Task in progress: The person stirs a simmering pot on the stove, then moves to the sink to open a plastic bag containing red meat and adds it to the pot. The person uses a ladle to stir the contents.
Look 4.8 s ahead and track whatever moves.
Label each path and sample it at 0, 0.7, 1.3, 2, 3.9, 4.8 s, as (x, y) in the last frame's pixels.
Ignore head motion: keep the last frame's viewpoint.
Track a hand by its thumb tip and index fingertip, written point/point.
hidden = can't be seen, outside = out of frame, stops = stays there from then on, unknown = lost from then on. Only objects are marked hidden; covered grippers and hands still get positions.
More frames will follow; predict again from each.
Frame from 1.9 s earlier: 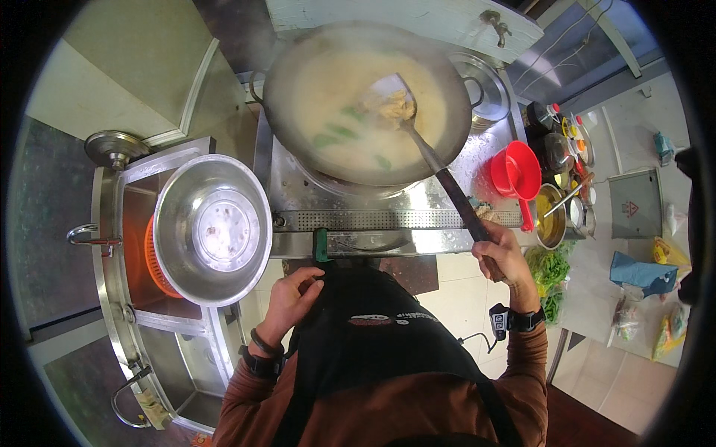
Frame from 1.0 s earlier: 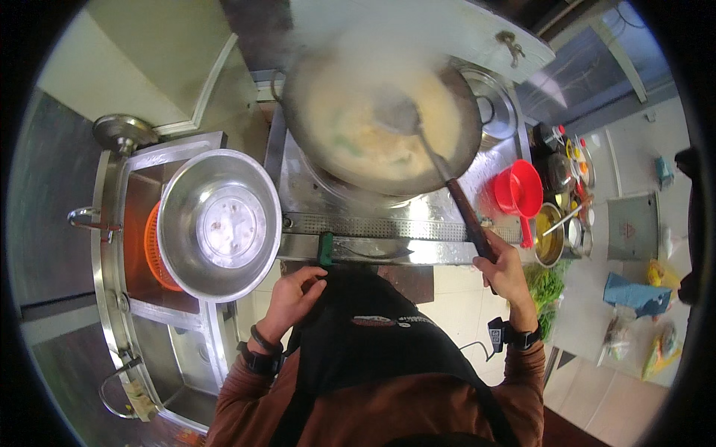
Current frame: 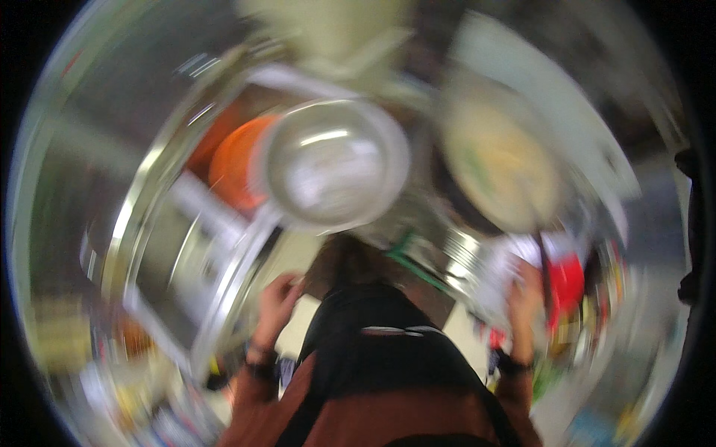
cleaver with wooden handle: hidden hidden outside hidden outside (320, 376)
left hand: (300, 288)/(301, 280) (381, 335)/(387, 335) outside outside outside (196, 282)/(199, 274)
right hand: (509, 283)/(515, 265) (351, 408)/(357, 402) outside outside outside (327, 397)/(327, 396)

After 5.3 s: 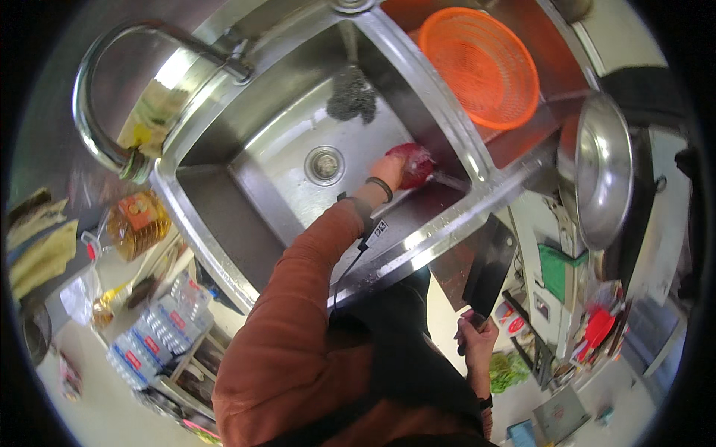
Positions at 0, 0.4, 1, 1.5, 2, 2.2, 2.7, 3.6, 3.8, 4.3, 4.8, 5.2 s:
cleaver with wooden handle: (487, 272) (381, 137) (257, 164) (257, 167) (270, 165) (268, 166) (270, 157) (281, 161) (279, 165) (290, 143) (340, 131) (342, 137)
clear plastic bag of red meat: (413, 165) (342, 161) (289, 170) (278, 186) (294, 200) (295, 196) (299, 193) stops
left hand: (401, 166)/(401, 163) (340, 182)/(351, 174) (283, 189)/(271, 172) (289, 204)/(283, 188) (287, 215)/(283, 206) (291, 213)/(286, 203) (316, 202)/(312, 197) (312, 196)/(310, 196) stops
right hand: (461, 319)/(464, 316) (413, 201)/(417, 198) (297, 185)/(302, 173) (298, 196)/(296, 183) (309, 194)/(310, 187) (310, 191)/(312, 184) (314, 187)/(315, 179) (319, 185)/(321, 175) (321, 183)/(323, 173) (333, 163)/(340, 152) (369, 159)/(369, 153) (319, 189)/(319, 189)

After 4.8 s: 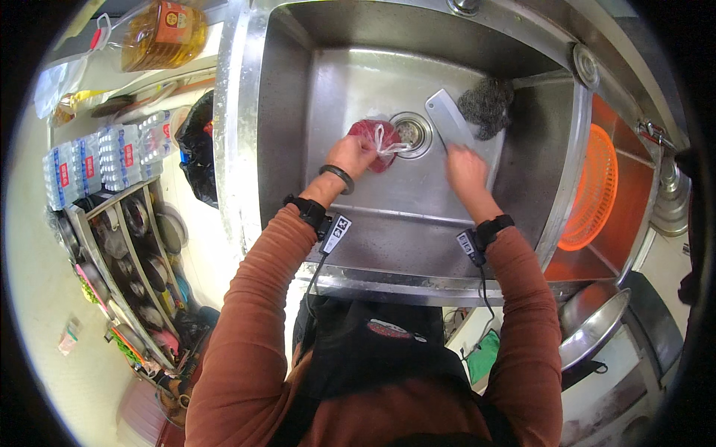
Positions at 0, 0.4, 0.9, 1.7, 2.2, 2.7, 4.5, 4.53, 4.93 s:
left hand: (374, 151)/(368, 152) (374, 151)/(366, 152) (371, 146)/(365, 147) (368, 149)/(364, 144) (373, 147)/(365, 148) (373, 139)/(369, 134) (368, 138)/(365, 119) (366, 137)/(362, 118) (356, 134)/(353, 117)
right hand: (446, 165)/(449, 160) (386, 152)/(386, 151) (385, 148)/(387, 147) (384, 148)/(386, 146) (380, 150)/(380, 147) (383, 147)/(385, 142) (375, 147)/(377, 142) (374, 147)/(375, 144) (395, 135)/(395, 127)

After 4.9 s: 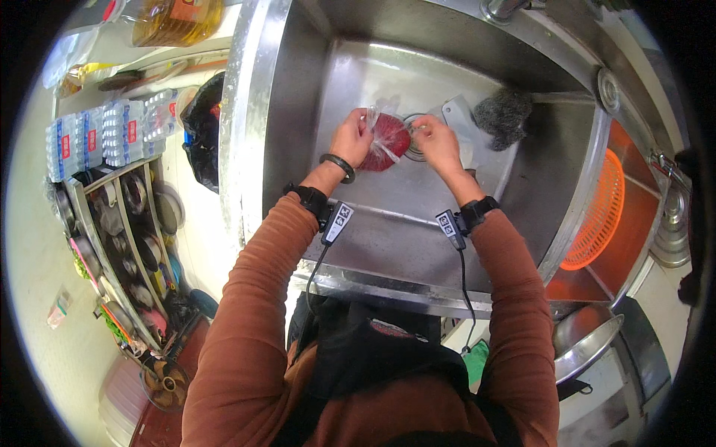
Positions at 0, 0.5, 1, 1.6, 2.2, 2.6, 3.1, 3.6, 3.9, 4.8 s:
left hand: (367, 130)/(366, 113) (358, 144)/(355, 126) (349, 151)/(362, 142) (377, 154)/(375, 149) (370, 144)/(367, 142) (372, 144)/(370, 140) (377, 144)/(376, 137) (379, 149)/(381, 146) stops
right hand: (408, 136)/(408, 128) (409, 134)/(414, 139) (402, 150)/(404, 149) (409, 169)/(409, 169) (385, 149)/(387, 144) (380, 143)/(384, 140) (385, 147)/(388, 152) (404, 150)/(405, 153) (401, 148)/(407, 137) (396, 147)/(397, 149)

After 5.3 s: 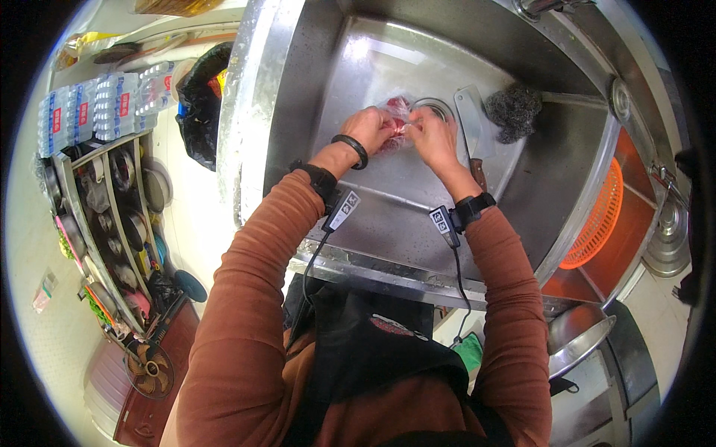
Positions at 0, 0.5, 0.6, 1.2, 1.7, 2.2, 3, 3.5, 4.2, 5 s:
left hand: (391, 130)/(388, 127) (392, 131)/(386, 130) (392, 130)/(386, 129) (392, 132)/(387, 129) (392, 129)/(384, 126) (396, 120)/(397, 112) (393, 121)/(400, 95) (385, 118)/(398, 88) (386, 113)/(394, 95) (391, 126)/(401, 108)

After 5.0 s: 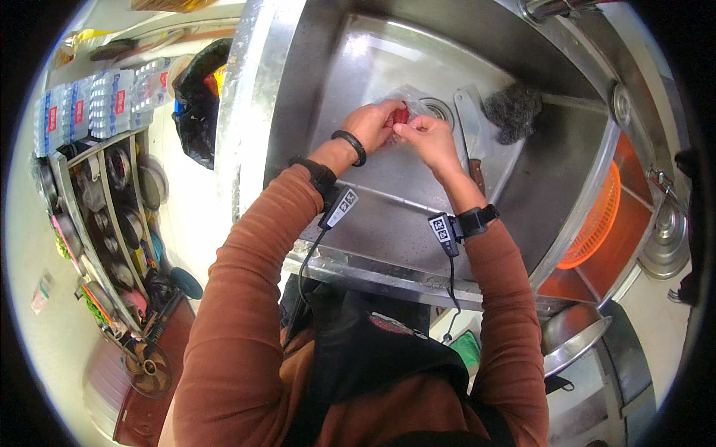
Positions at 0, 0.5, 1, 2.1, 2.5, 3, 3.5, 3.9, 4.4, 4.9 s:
cleaver with wooden handle: (472, 126) (472, 126) (472, 126) (472, 126) (472, 126) (472, 126) (483, 156) (484, 181) (383, 142) (380, 125)
clear plastic bag of red meat: (398, 115) (395, 113) (386, 123) (379, 124) (383, 115) (388, 113) (388, 114) (385, 113) (389, 111) (383, 111)
left hand: (390, 125)/(401, 108) (387, 124)/(394, 115) (365, 116)/(369, 111) (334, 141)/(333, 142) (344, 131)/(358, 117) (354, 131)/(363, 105) (352, 127)/(354, 91) (352, 126)/(353, 88) (346, 131)/(346, 89) (346, 132)/(346, 87)
right hand: (399, 124)/(404, 133) (402, 119)/(406, 125) (405, 129)/(411, 120) (418, 120)/(409, 107) (415, 122)/(416, 100) (467, 169)/(480, 162) (493, 211)/(493, 212) (489, 220)/(495, 225) (403, 184)/(408, 185) (384, 160)/(395, 159)

